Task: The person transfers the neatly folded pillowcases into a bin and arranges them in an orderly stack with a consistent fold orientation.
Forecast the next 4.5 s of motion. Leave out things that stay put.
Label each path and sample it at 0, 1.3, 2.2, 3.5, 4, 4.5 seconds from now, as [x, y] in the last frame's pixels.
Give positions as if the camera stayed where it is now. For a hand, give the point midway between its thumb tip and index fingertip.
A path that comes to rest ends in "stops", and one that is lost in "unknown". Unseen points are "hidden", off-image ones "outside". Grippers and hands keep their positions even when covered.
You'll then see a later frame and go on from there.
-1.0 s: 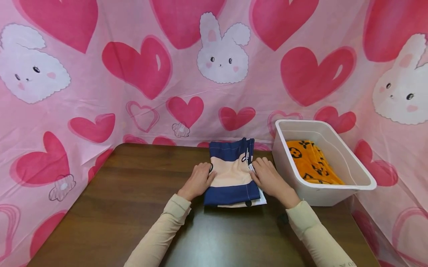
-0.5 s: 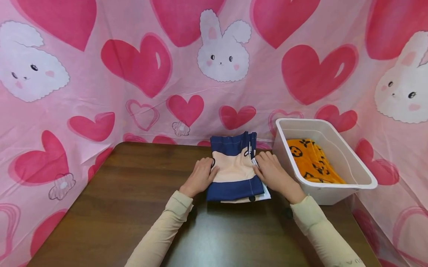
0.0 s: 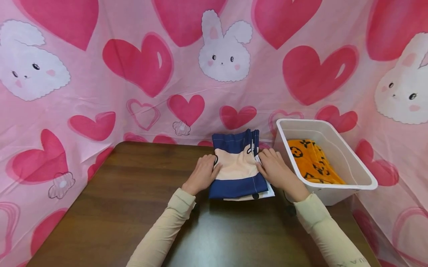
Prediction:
folded navy and cream pillowcase: [238, 165] [246, 162] [257, 158] [281, 151] [293, 147] [307, 143]
left hand: [219, 166] [226, 161] [236, 159] [260, 149] [270, 144] [285, 140]
right hand: [259, 164] [269, 160] [282, 154] [308, 149] [320, 146] [336, 141]

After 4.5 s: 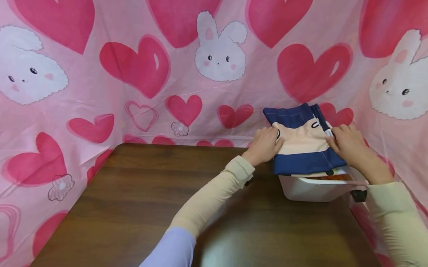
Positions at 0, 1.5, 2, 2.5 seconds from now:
folded navy and cream pillowcase: [303, 141] [321, 144] [320, 148] [315, 156]
left hand: [282, 138] [301, 140] [300, 145] [293, 143]
right hand: [332, 138] [347, 138] [345, 142] [342, 146]

